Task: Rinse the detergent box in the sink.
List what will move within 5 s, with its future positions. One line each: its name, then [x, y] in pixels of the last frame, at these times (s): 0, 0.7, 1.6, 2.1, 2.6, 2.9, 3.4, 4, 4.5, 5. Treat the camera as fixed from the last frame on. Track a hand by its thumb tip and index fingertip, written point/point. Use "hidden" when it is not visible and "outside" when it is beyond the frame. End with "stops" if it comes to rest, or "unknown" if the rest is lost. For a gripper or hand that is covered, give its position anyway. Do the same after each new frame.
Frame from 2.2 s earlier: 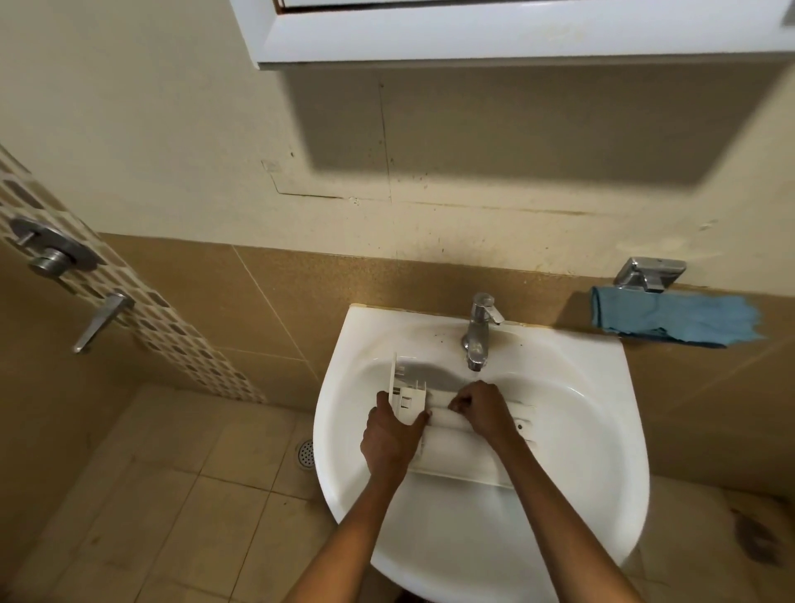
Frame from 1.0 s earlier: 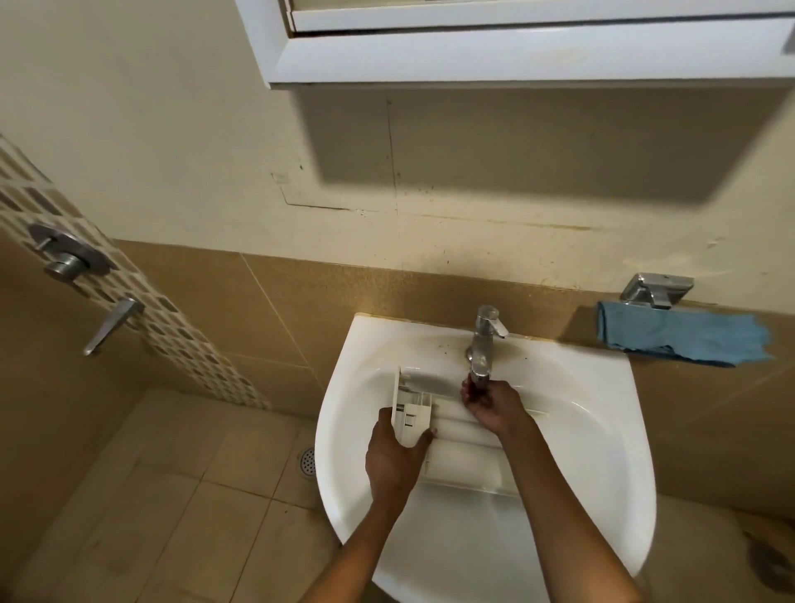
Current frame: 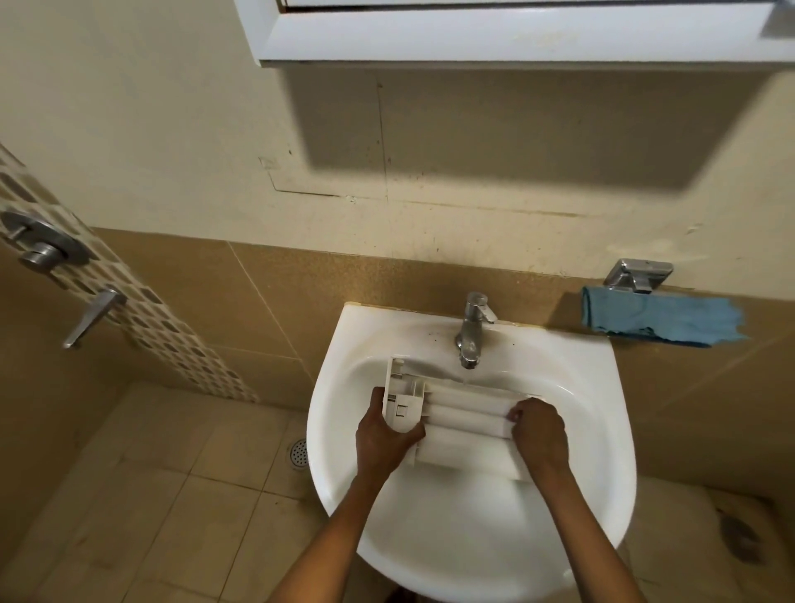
left hand: [426, 425]/[396, 401] [421, 435]/[390, 394] [389, 370]/[405, 377] [392, 369]/[396, 380] [416, 382]/[404, 377] stops
right hand: [524, 425]/[513, 414] [487, 407]/[485, 382] [477, 377]/[469, 360] [487, 380]/[490, 366] [442, 385]/[443, 377] [424, 394]/[434, 383] [436, 398]/[433, 390] [486, 406]/[477, 393] [501, 371]/[485, 365] [479, 375]/[468, 365]

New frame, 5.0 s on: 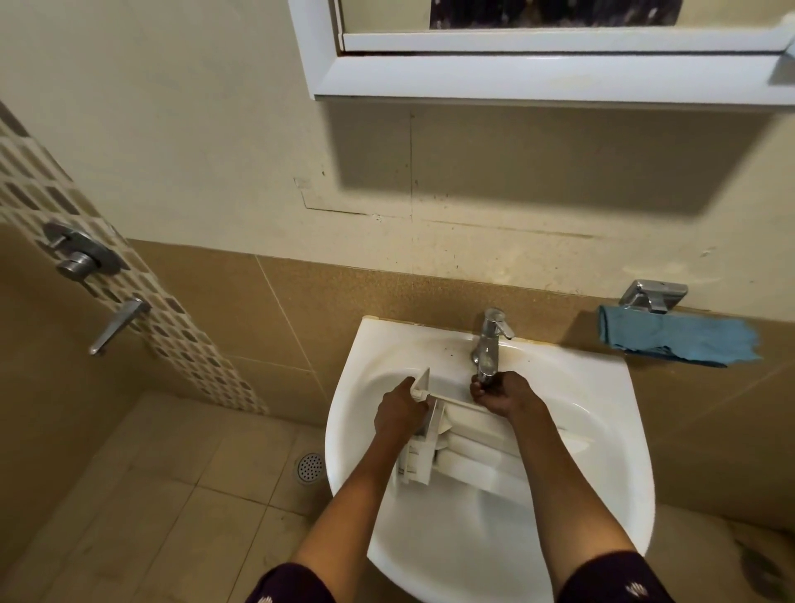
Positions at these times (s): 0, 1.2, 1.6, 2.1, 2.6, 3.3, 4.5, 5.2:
white Whirlpool detergent drawer: [476, 445] [476, 448] [477, 450] [479, 449] [490, 447] [486, 443] [487, 442] [444, 415]
left hand: [429, 398]/[422, 391] [432, 398]/[417, 384] [433, 399]/[420, 389] [433, 398]/[423, 391] [432, 407]/[427, 391] [411, 384]/[422, 384] [420, 387]/[425, 394] [430, 359]/[421, 343]
right hand: [495, 390]/[485, 380] [437, 399]/[434, 394] [482, 412]/[478, 407] [526, 428]/[522, 422] [493, 393]/[484, 381] [459, 368]/[443, 370] [482, 407]/[455, 402] [485, 393]/[480, 383]

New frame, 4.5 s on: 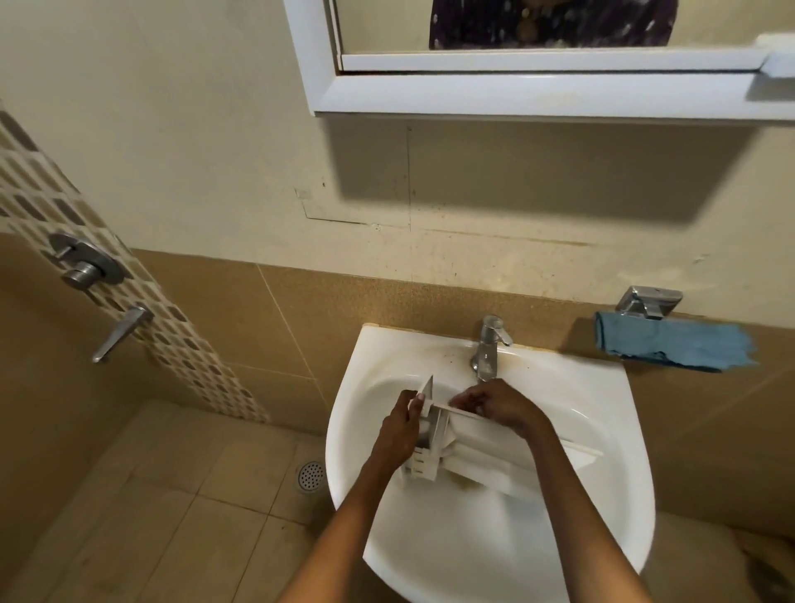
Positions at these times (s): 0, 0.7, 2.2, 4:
white Whirlpool detergent drawer: [487, 448] [443, 420] [428, 405] [439, 415]
left hand: [420, 394]/[424, 400] [429, 365]/[420, 349] [400, 364]/[373, 365] [355, 399]/[371, 392]
right hand: [481, 413]/[455, 408] [484, 398]/[479, 389] [486, 372]/[475, 377] [519, 403]/[515, 387]

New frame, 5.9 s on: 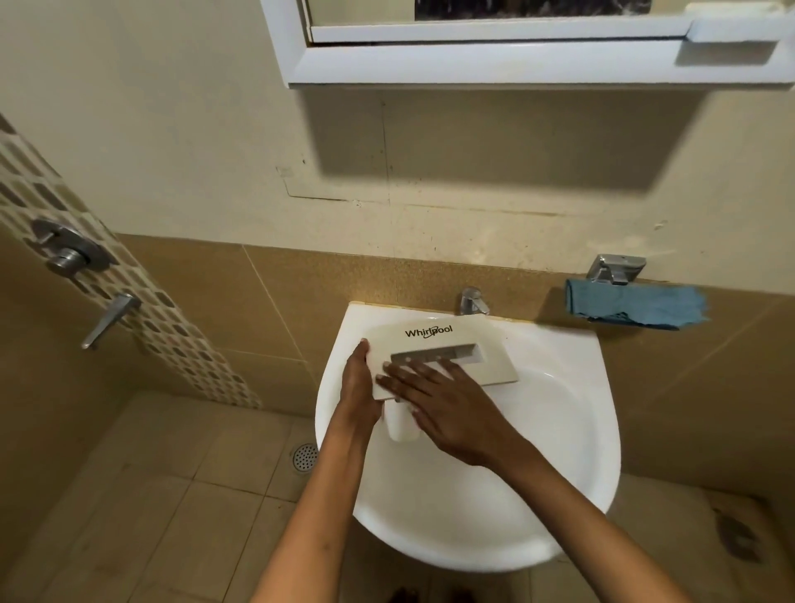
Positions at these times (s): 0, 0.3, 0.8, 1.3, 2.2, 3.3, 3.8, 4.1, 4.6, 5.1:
white Whirlpool detergent drawer: [435, 368] [417, 362] [413, 362] [408, 361] [432, 367] [418, 362] [417, 360] [422, 361] [429, 364] [430, 363]
left hand: [368, 342]/[397, 346] [354, 339]/[375, 335] unknown
right hand: [410, 401]/[386, 370] [481, 330]/[464, 311] [475, 369]/[466, 360] [456, 372]/[459, 365] [439, 343]/[440, 344] unknown

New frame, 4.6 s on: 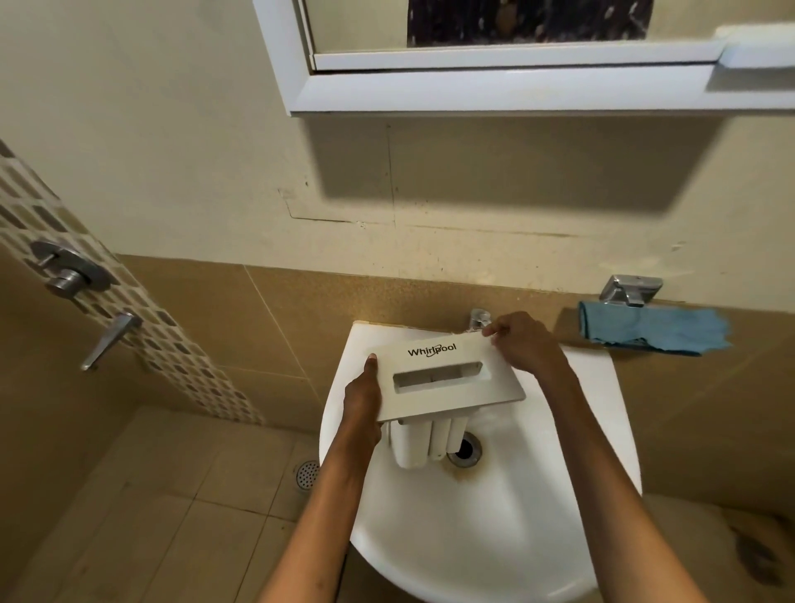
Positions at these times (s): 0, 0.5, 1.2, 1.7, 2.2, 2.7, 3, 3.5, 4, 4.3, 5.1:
white Whirlpool detergent drawer: [439, 393] [439, 390] [413, 388] [421, 390] [428, 393] [439, 394] [442, 397] [449, 382] [445, 376] [439, 378] [433, 376]
left hand: [374, 354]/[383, 364] [374, 356]/[389, 367] [340, 372]/[357, 371] unknown
right hand: [493, 340]/[489, 332] [506, 343]/[487, 355] [493, 395]/[480, 387] unknown

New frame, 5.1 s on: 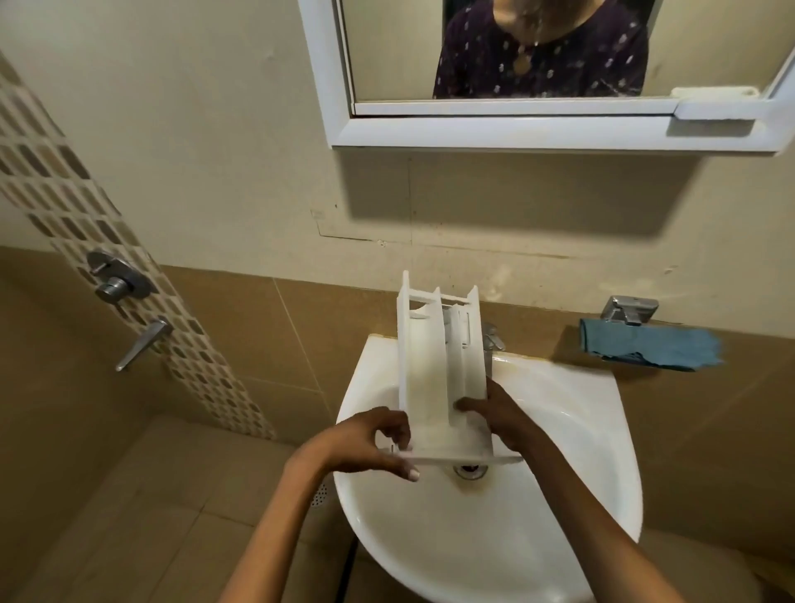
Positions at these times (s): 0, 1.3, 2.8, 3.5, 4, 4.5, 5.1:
white Whirlpool detergent drawer: [442, 379] [429, 408] [450, 427] [449, 426] [438, 408] [428, 402] [427, 396]
left hand: [417, 470]/[405, 448] [398, 384]/[403, 370] [424, 389]/[433, 375] [417, 386]/[430, 370] [405, 375]/[415, 370] [396, 380]/[404, 370] [394, 388]/[392, 367]
right hand: [453, 407]/[455, 380] [471, 399]/[471, 392] [450, 357]/[459, 358] [457, 368]/[458, 363] [517, 384]/[509, 383] [485, 401]/[481, 392] [460, 399]/[443, 399]

